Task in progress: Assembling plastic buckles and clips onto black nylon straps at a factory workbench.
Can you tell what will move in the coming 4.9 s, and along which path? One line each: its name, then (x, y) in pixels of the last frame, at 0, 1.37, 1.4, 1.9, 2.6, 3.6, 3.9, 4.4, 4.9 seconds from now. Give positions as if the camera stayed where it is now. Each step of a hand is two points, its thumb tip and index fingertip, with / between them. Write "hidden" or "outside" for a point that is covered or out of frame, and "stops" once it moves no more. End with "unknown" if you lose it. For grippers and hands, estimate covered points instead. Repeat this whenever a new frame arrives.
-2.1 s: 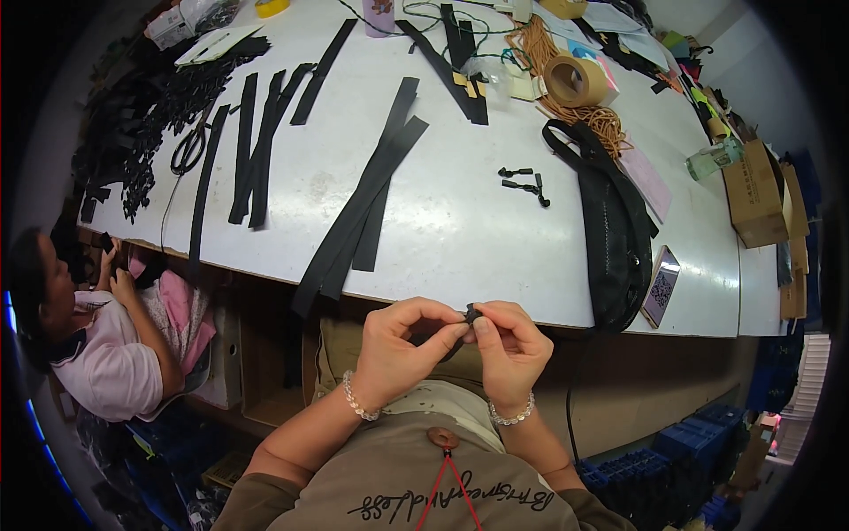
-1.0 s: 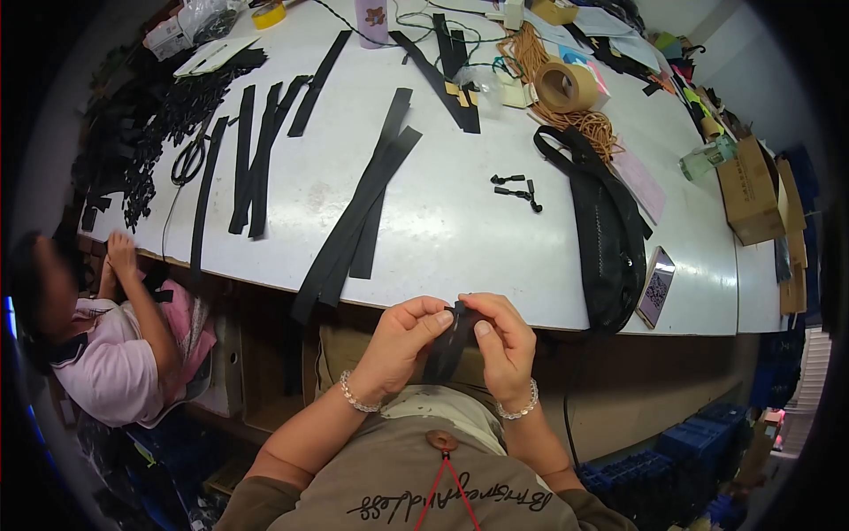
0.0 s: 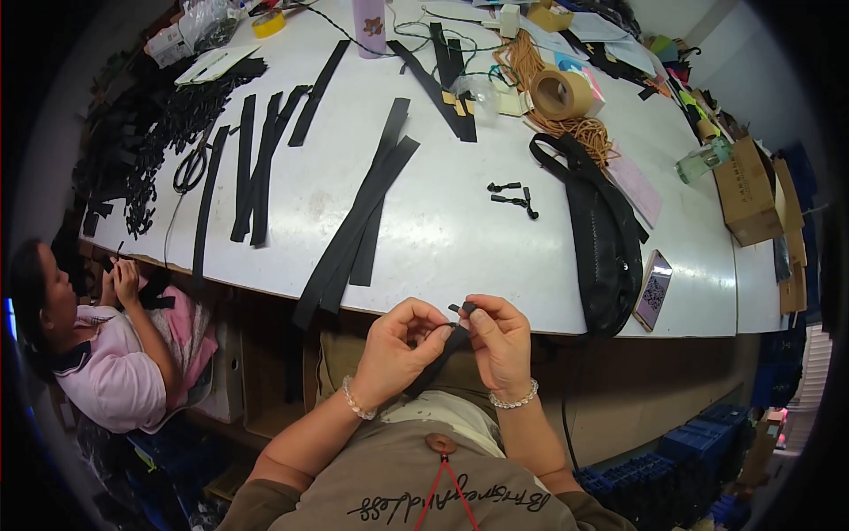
black zipper tape strip: (440, 358) (429, 310) (431, 308) (431, 334) (432, 309) (424, 317) (417, 322) (416, 326) (427, 357)
small black zipper slider with pull tab: (466, 308) (471, 288) (471, 287) (463, 283) (457, 292) (458, 300) stops
left hand: (446, 332)/(443, 325) (446, 305)/(445, 292) (445, 303)/(443, 290) (445, 296)/(443, 284) (440, 302)/(444, 289) (440, 312)/(439, 304) stops
right hand: (477, 315)/(470, 301) (474, 295)/(473, 279) (473, 295)/(472, 280) (467, 293)/(470, 284) (465, 297)/(459, 282) (464, 307)/(461, 293) stops

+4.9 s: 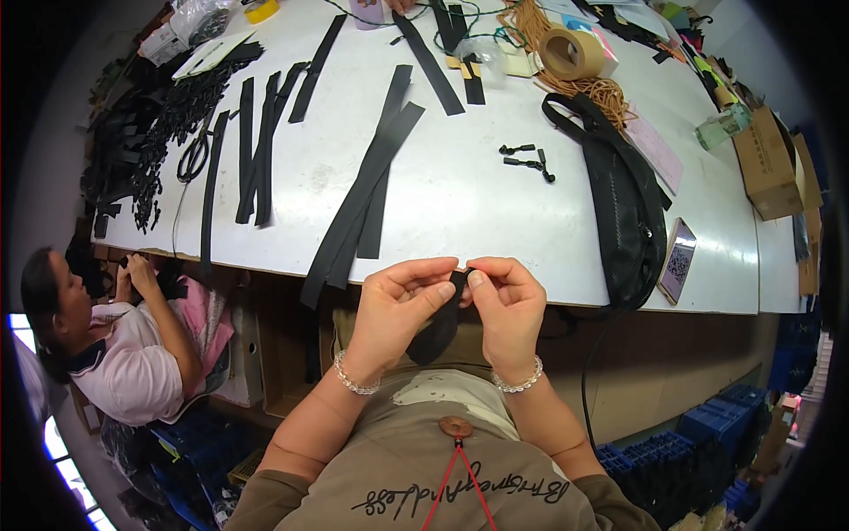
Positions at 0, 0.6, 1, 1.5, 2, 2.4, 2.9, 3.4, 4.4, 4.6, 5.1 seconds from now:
black zipper tape strip: (436, 332) (432, 347) (433, 347) (437, 347) (435, 348) (442, 348) (427, 340) (423, 344) (431, 333) (427, 313) (421, 305)
left hand: (448, 285)/(448, 272) (456, 293)/(427, 281) (458, 292)/(428, 285) (456, 293)/(428, 293) (455, 278)/(433, 268) (456, 271)/(428, 276) (454, 273)/(444, 259) (455, 296)/(457, 282) (448, 292)/(449, 282) (445, 296)/(444, 285) (448, 293)/(442, 285)

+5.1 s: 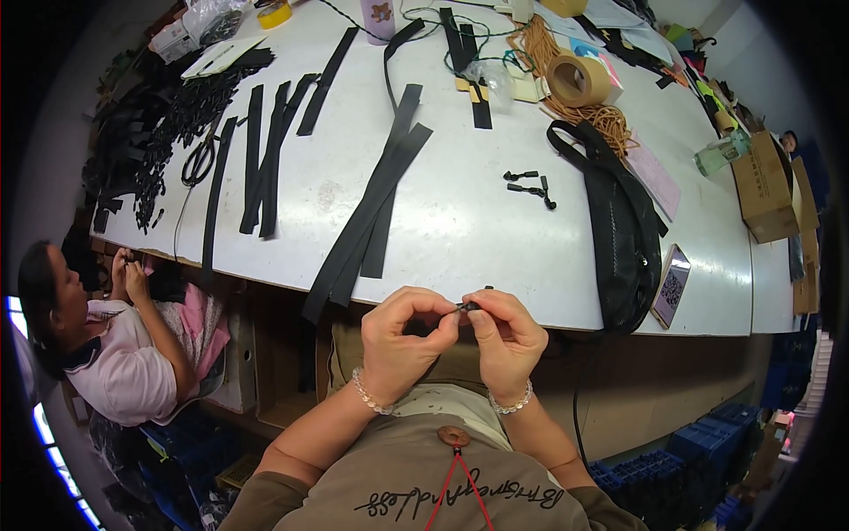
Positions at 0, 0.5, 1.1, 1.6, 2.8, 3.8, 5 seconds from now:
black zipper tape strip: (424, 327) (423, 327) (427, 366) (430, 365) (458, 337) (465, 337) (466, 328)
small black zipper slider with pull tab: (470, 307) (467, 305) (464, 300) (465, 302) hidden hidden (512, 268)
left hand: (451, 316)/(446, 308) (448, 314)/(443, 308) (451, 315)/(443, 310) (452, 316)/(449, 312) (444, 282)/(447, 279) (463, 279)/(465, 279) (470, 276)/(472, 274)
right hand: (474, 312)/(476, 300) (470, 312)/(470, 297) (472, 305)/(466, 293) (472, 309)/(466, 299) (485, 311)/(478, 307) (485, 303)/(482, 317) (524, 272)/(513, 254)

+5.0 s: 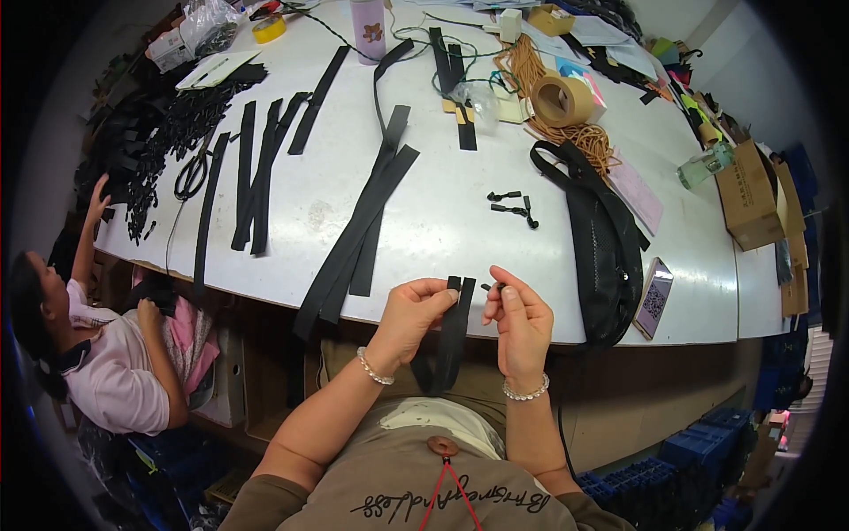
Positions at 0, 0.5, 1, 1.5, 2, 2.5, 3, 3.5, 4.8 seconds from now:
black zipper tape strip: (451, 345) (454, 349) (448, 348) (447, 342) (441, 298) (440, 314) (441, 317) (444, 293) (449, 319)
small black zipper slider with pull tab: (495, 287) (481, 289) (471, 292) (490, 292) hidden hidden hidden (483, 228) (488, 253)
left hand: (455, 295)/(456, 293) (460, 300)/(466, 297) (456, 295)/(461, 297) (454, 290)/(459, 290) (453, 227)/(459, 228) (458, 222)/(460, 222) (458, 222)/(462, 224) (461, 226)/(465, 225) (461, 267)/(464, 264)
right hand: (506, 291)/(495, 273) (484, 295)/(485, 282) (476, 300)/(480, 286) (485, 304)/(491, 292) (461, 286)/(457, 282) (448, 271)/(450, 269) (448, 265)/(446, 258) (492, 229)/(482, 227) (497, 255)/(490, 245)

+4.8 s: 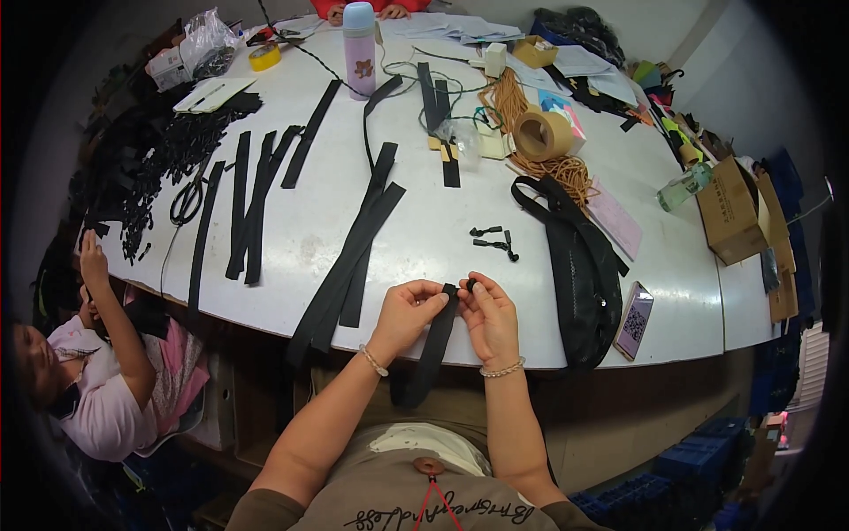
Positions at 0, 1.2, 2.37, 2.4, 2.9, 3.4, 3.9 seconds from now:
small black zipper slider with pull tab: (471, 284) (460, 285) (458, 287) stops
right hand: (479, 287)/(473, 277) (466, 289)/(466, 282) (464, 289)/(463, 283) (464, 289)/(464, 283) (461, 290)/(461, 286) stops

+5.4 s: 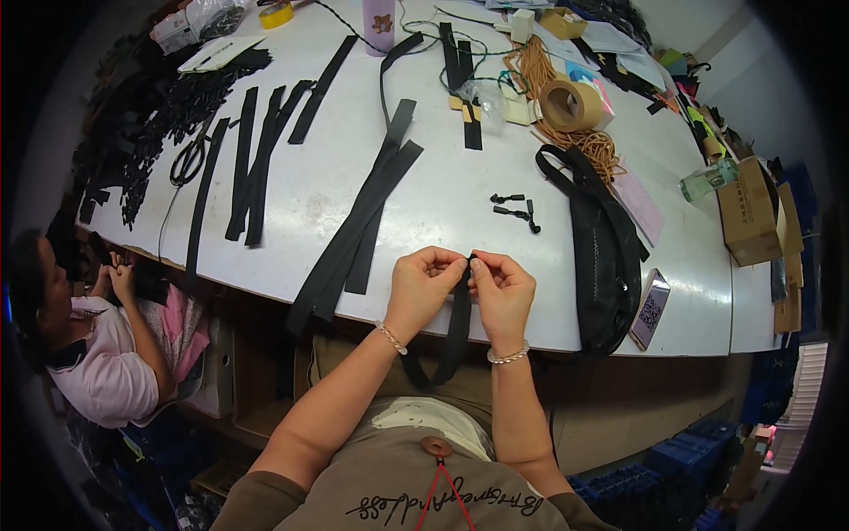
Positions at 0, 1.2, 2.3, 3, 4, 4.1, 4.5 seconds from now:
black zipper tape strip: (456, 332) (444, 330) (438, 327) (442, 331) (430, 336) stops

